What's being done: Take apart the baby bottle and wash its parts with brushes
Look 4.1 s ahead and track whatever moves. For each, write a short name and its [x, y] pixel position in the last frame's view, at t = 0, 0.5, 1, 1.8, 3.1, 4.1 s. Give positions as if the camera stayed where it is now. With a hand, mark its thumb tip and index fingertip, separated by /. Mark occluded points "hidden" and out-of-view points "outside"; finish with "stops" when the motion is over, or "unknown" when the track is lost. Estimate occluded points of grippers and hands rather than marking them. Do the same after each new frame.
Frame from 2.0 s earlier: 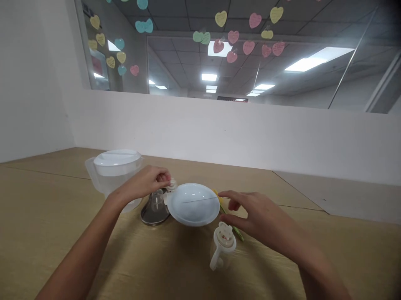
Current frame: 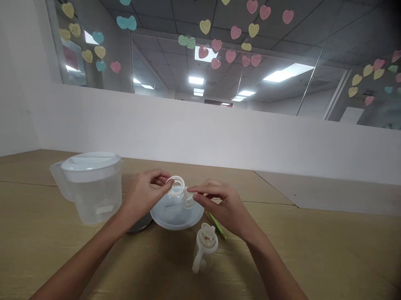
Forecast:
clear silicone bottle nipple: [189, 198] [187, 193] [193, 191] [191, 180] [184, 176] [180, 190]
white screw collar ring: [176, 186] [186, 189] [193, 190] [188, 193] [180, 191] [176, 211]
left hand: [175, 180]/[172, 183] [186, 187]/[180, 185] [183, 184]/[186, 183] [178, 194]/[185, 186] [171, 188]/[175, 185] [173, 203]/[168, 210]
right hand: [195, 196]/[185, 192] [196, 188]/[189, 184] [195, 186]/[196, 180] [197, 197]/[190, 190] [192, 194]/[186, 187] [194, 208]/[175, 205]

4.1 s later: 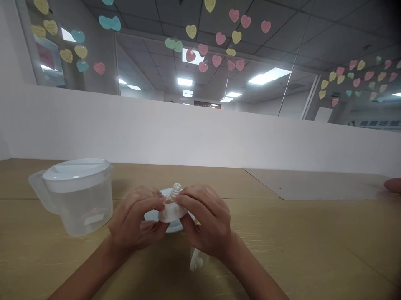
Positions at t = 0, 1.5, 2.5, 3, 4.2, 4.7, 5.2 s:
clear silicone bottle nipple: [175, 192] [180, 188] [181, 182] [190, 187] [187, 206] [186, 207] [185, 208]
white screw collar ring: [172, 212] [176, 204] [178, 197] [182, 189] [177, 209] [175, 211] [174, 211]
left hand: [169, 205]/[165, 211] [171, 201]/[169, 197] [166, 195]/[176, 190] [179, 204]/[182, 173] [182, 220]/[189, 193] [177, 226]/[184, 195] [175, 228]/[182, 197]
right hand: [189, 208]/[171, 206] [185, 202]/[177, 201] [181, 203]/[180, 192] [191, 187]/[191, 188] [191, 199]/[192, 216] [189, 200]/[192, 218] [189, 201]/[195, 220]

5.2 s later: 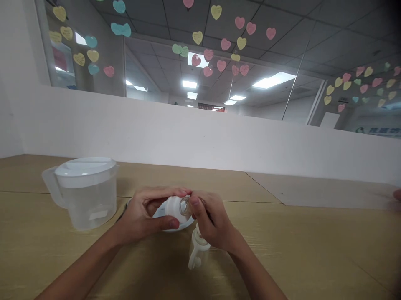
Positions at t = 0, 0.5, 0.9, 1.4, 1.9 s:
clear silicone bottle nipple: [185, 207] [184, 204] [182, 200] [181, 197] [179, 193]
white screw collar ring: [175, 209] [174, 207] [174, 201] [177, 200] [171, 199]
left hand: [176, 225]/[183, 196] [176, 219]/[185, 193] [181, 210]/[187, 194] [186, 204]/[186, 202] [171, 189]/[183, 181]
right hand: [190, 200]/[195, 218] [187, 194]/[195, 215] [183, 194]/[195, 210] [184, 193]/[187, 205] [185, 187]/[187, 199]

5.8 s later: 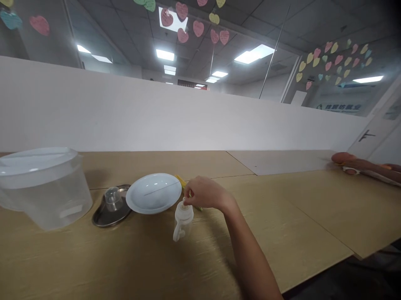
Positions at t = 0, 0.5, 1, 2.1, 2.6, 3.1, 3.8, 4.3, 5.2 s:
clear silicone bottle nipple: [186, 203] [184, 206] [184, 207] [172, 206] [173, 208] [172, 209] [171, 209] [170, 211] [174, 210]
white screw collar ring: [184, 211] [183, 215] [183, 216] [170, 216] [172, 217] [170, 215] [169, 215] [169, 217] [173, 217]
baby bottle body with white handles: [184, 224] [184, 224] [184, 224] hidden [170, 229] [169, 227] [168, 227] [168, 228] [170, 230]
right hand: [188, 204]/[190, 206] [187, 209]/[189, 206] [185, 215]/[181, 209] [164, 205]/[167, 197] [168, 221]/[175, 198] [178, 215]/[179, 200] [169, 218]/[174, 207] [168, 220]/[172, 207] [179, 220]/[175, 204]

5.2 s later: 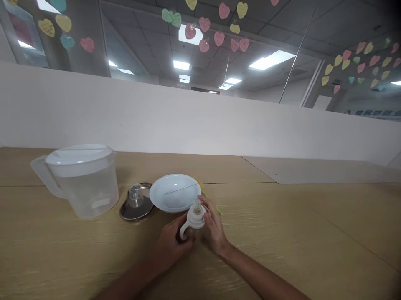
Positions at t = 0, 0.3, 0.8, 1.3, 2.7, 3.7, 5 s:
white screw collar ring: [196, 214] [196, 214] [196, 212] [196, 213] [198, 218] [194, 222] [195, 222]
baby bottle body with white handles: [192, 227] [192, 227] [191, 225] [192, 225] [196, 230] [195, 234] [196, 235]
clear plastic bottle cap: [136, 195] [136, 195] [136, 195] [136, 195] [138, 194] [196, 212] [195, 212]
left hand: [193, 238]/[197, 214] [192, 238]/[196, 212] [192, 234]/[195, 212] [193, 234]/[195, 215] [136, 188]/[136, 184] [192, 222]/[197, 204] [196, 223]/[175, 190]
right hand: [205, 216]/[199, 201] [195, 218]/[200, 207] [195, 216]/[198, 205] [190, 215]/[201, 208] [207, 208]/[205, 219] [205, 209]/[202, 224] [205, 209]/[205, 219]

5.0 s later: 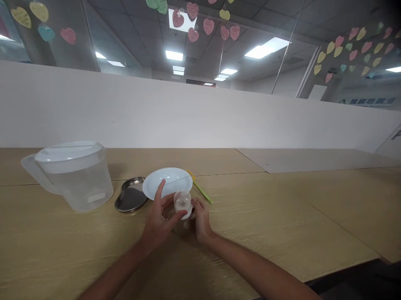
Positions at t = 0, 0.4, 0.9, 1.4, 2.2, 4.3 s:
clear plastic bottle cap: [182, 201] [181, 199] [181, 196] [182, 198] [181, 199] [180, 167]
left hand: [183, 210]/[164, 181] [183, 222]/[166, 190] [185, 222]/[171, 191] [186, 224]/[178, 196] [187, 226]/[180, 199] [188, 229]/[188, 206]
right hand: [193, 198]/[193, 207] [180, 168]/[183, 172] [181, 209]/[176, 194] [184, 210]/[180, 196] [188, 210]/[180, 191] [175, 177]/[177, 166]

